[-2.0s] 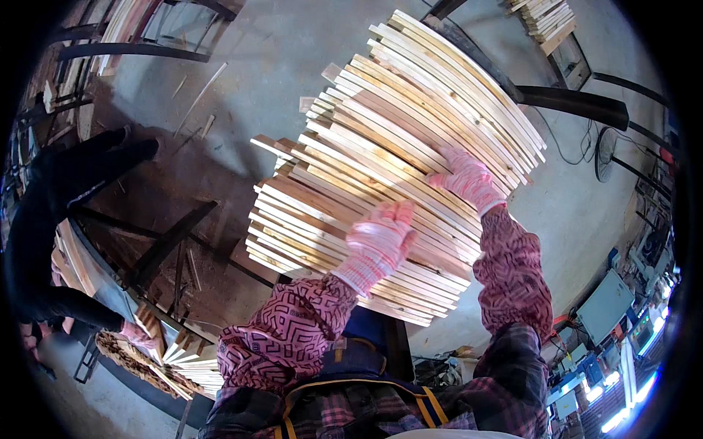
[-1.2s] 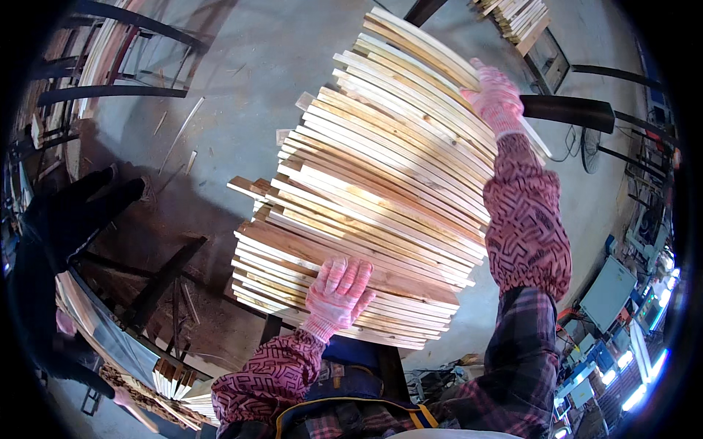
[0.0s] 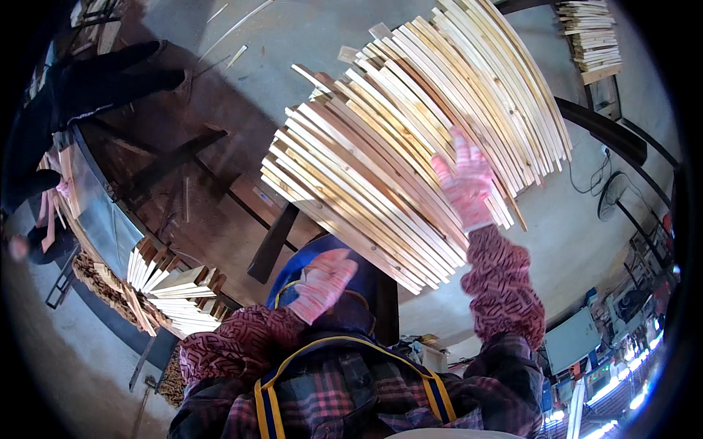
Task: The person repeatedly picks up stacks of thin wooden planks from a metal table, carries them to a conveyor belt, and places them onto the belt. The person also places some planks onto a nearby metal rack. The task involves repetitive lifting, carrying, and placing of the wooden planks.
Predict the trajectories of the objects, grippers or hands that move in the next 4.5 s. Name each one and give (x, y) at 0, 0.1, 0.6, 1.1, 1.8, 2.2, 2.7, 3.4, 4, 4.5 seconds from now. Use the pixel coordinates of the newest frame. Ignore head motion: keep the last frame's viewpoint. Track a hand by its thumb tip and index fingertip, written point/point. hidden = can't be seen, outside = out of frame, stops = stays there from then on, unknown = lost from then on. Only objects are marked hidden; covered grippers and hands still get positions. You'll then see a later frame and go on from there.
bunch of pale wooden planks: (357, 198) (355, 197) (398, 178) (462, 90) (404, 192) hidden hidden hidden hidden hidden
wide stack of thin wooden planks: (181, 302) (181, 302) (181, 302) (181, 302) (181, 302) (181, 302) (181, 302) (176, 298) (168, 311) (168, 311)
small bundle of long wooden planks: hidden hidden hidden hidden (185, 276) (170, 278) (101, 268) (135, 258) (134, 270) (141, 262)
single flat wooden plank: hidden hidden hidden hidden hidden hidden hidden hidden (163, 217) (167, 240)
left hand: (353, 264)/(343, 246) (339, 242)/(342, 239) (408, 228)/(414, 224) (479, 215)/(473, 218) (318, 304)/(319, 293) (252, 335)/(259, 325) (228, 330)/(231, 325) (225, 323)/(227, 320) (142, 275)/(153, 274) (159, 289)/(166, 290)
right hand: (435, 155)/(456, 131) (394, 190)/(416, 165) (443, 168)/(472, 162) (506, 75)/(519, 83) (288, 151)/(294, 99) (210, 268)/(186, 247) (119, 246)/(102, 238) (155, 257)/(130, 225) (145, 272)/(135, 242) (158, 260)/(139, 234)

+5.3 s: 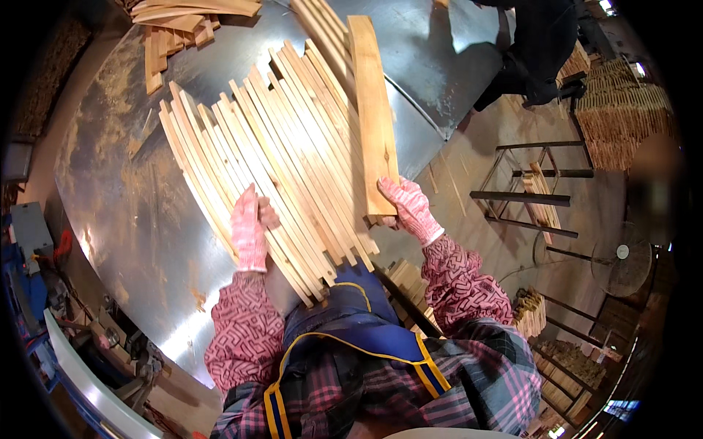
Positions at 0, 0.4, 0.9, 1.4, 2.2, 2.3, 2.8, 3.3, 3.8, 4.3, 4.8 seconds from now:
wide stack of thin wooden planks: (283, 170) (283, 170) (289, 154) (291, 148) (285, 157) (278, 163) (274, 240) (269, 260) (285, 254) (244, 237) (235, 233)
single flat wooden plank: (376, 115) (441, 90) (470, 48) (470, 48) (470, 48) (470, 48) hidden hidden hidden hidden hidden
left hand: (253, 190)/(261, 188) (216, 223)/(210, 213) (208, 228)/(194, 223) (217, 220)/(195, 220) (193, 212)/(181, 211) (199, 216)/(188, 208) (197, 232)/(217, 227) (217, 263)/(232, 248) (234, 289)/(234, 273) (188, 276)/(182, 276) (220, 283)/(208, 283)
right hand: (377, 216)/(377, 182) (437, 136)/(443, 135) (353, 117)/(379, 91) (358, 123)/(383, 109) (382, 100)/(385, 88) (380, 93)/(381, 83) (396, 206)/(394, 190) (373, 213)/(375, 194) (331, 168)/(323, 148) (256, 149)/(247, 153) (251, 150)/(239, 152)

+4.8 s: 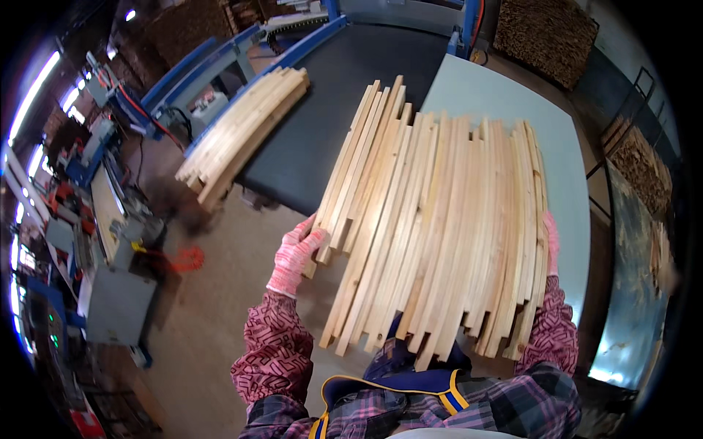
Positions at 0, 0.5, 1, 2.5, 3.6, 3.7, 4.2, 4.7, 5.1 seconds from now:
wide stack of thin wooden planks: (434, 225) (427, 253) (384, 232) (388, 66) stops
narrow stack of thin wooden planks: hidden (509, 262) (500, 250) (556, 296) (464, 281) (457, 272) (491, 258) (445, 251) (456, 194)
left hand: (323, 231)/(318, 214) (342, 279)/(334, 252) (324, 244)/(321, 218) (230, 148)/(232, 141) (370, 386)/(392, 306) (348, 421)/(382, 330) (412, 366)/(426, 269) (385, 340)/(399, 277) (529, 419)/(559, 336)
right hand: (549, 214)/(533, 206) (506, 274)/(532, 267) (457, 247)/(515, 225) (547, 306)/(586, 273) (476, 291)/(506, 268) (472, 291)/(500, 269) (498, 295)/(520, 277) (442, 314)/(472, 291) outside

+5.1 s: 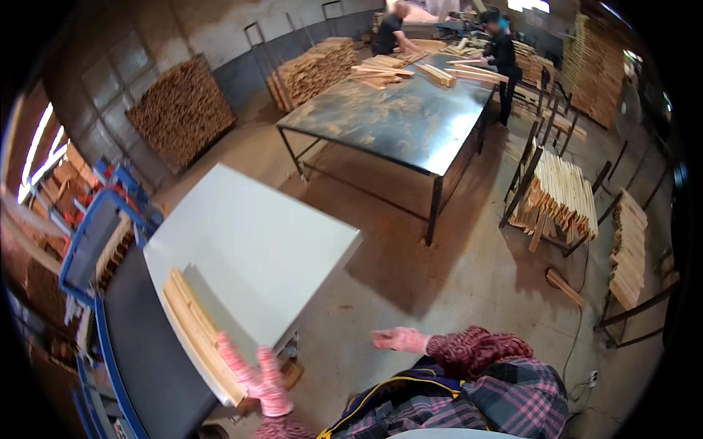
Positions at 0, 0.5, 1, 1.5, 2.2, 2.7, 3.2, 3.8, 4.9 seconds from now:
bundle of thin wooden planks: (436, 75) (436, 75) (436, 75) (436, 75) (436, 75) (445, 81) (449, 75) (444, 77) (439, 94)
small bundle of long wooden planks: hidden (477, 73) (477, 73) (477, 73) (477, 73) (477, 73) (477, 73) (470, 76) (443, 94)
left hand: (267, 349)/(224, 335) (482, 230)/(478, 202) (510, 158)/(507, 147) (476, 128)/(467, 125) (457, 97)/(448, 99) (438, 95)/(429, 97) (454, 90)/(439, 84) (454, 90)/(440, 84) (452, 97)/(436, 94)
right hand: (375, 345)/(373, 332) (492, 271)/(492, 269) (532, 243)/(530, 242) (492, 150)/(493, 154) (482, 109)/(482, 109) (455, 92)/(453, 91) (464, 83)/(461, 79) (484, 79)/(482, 74) (453, 86)/(451, 83)

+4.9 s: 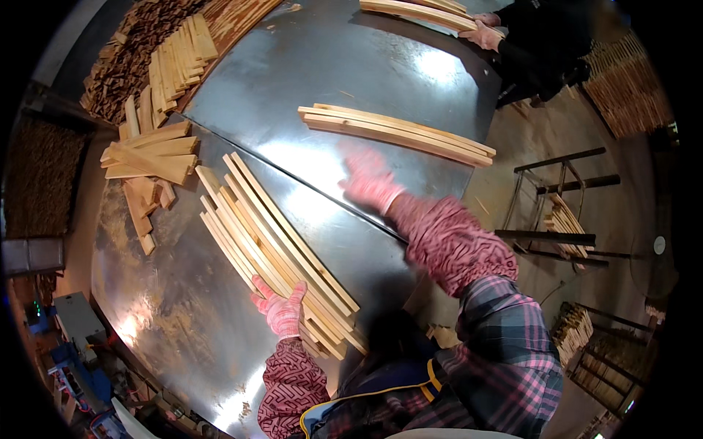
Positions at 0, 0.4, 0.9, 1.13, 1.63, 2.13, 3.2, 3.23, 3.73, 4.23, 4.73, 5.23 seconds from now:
bundle of thin wooden planks: (269, 258) (275, 259) (276, 247) (276, 247) (276, 247) (276, 247) (276, 247) (276, 247) (266, 281) (212, 321) (218, 409) (158, 410)
small bundle of long wooden planks: (294, 241) (294, 241) (294, 241) (294, 241) (294, 241) (294, 241) (294, 241) (294, 241) (263, 268) (201, 318) (196, 414) (148, 410)
small bundle of reddish wooden planks: (398, 132) (380, 171) (347, 428) outside (496, 438) hidden hidden hidden hidden hidden hidden hidden
left hand: (304, 288)/(252, 279) (279, 285)/(246, 277) (351, 380)/(352, 356) (366, 423)/(364, 389) (382, 411)/(382, 388) (389, 410)/(390, 387) (255, 290)/(244, 277) (252, 283)/(241, 270) (264, 309)/(248, 286) (234, 346)/(204, 344) (237, 423)/(230, 428) (166, 425)/(171, 424)
right hand: (342, 184)/(344, 150) (398, 172)/(391, 153) (381, 336)/(380, 318) (384, 385)/(378, 365) (472, 431)/(485, 429) (411, 407)/(435, 398) (326, 216)/(334, 196) (321, 213)/(330, 194) (280, 288)/(280, 279) (230, 305)/(228, 299) (202, 399)/(212, 395) (147, 402)/(147, 400)

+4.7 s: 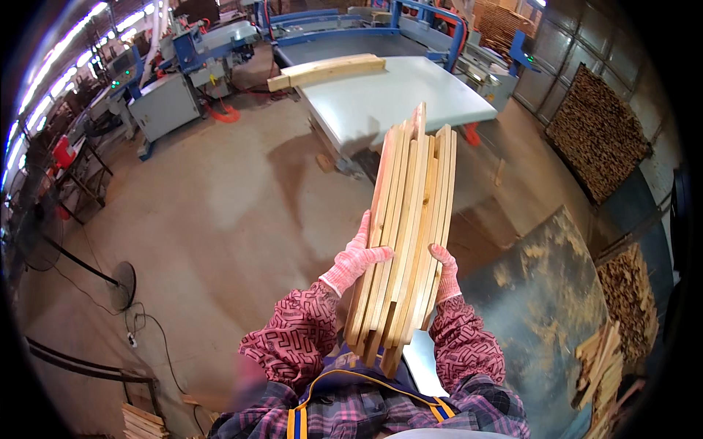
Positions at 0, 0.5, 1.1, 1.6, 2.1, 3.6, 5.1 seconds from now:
narrow stack of thin wooden planks: (327, 70) (327, 70) (319, 58) (334, 72) (315, 54) hidden hidden
bundle of thin wooden planks: (404, 236) (376, 115) (362, 106) (345, 79) (326, 66) hidden hidden
small bundle of long wooden planks: (431, 230) (388, 111) (374, 100) (350, 74) (330, 63) hidden hidden
left hand: (391, 251)/(368, 215) (361, 110)/(354, 111) (316, 75)/(316, 64) (313, 75)/(316, 76) (292, 58)/(288, 59) (235, 227)/(239, 241) outside
right hand: (437, 247)/(416, 240) (391, 112)/(390, 113) (376, 95)/(379, 99) (367, 81)/(372, 84) (336, 64)/(349, 73) (243, 265)/(245, 286) outside

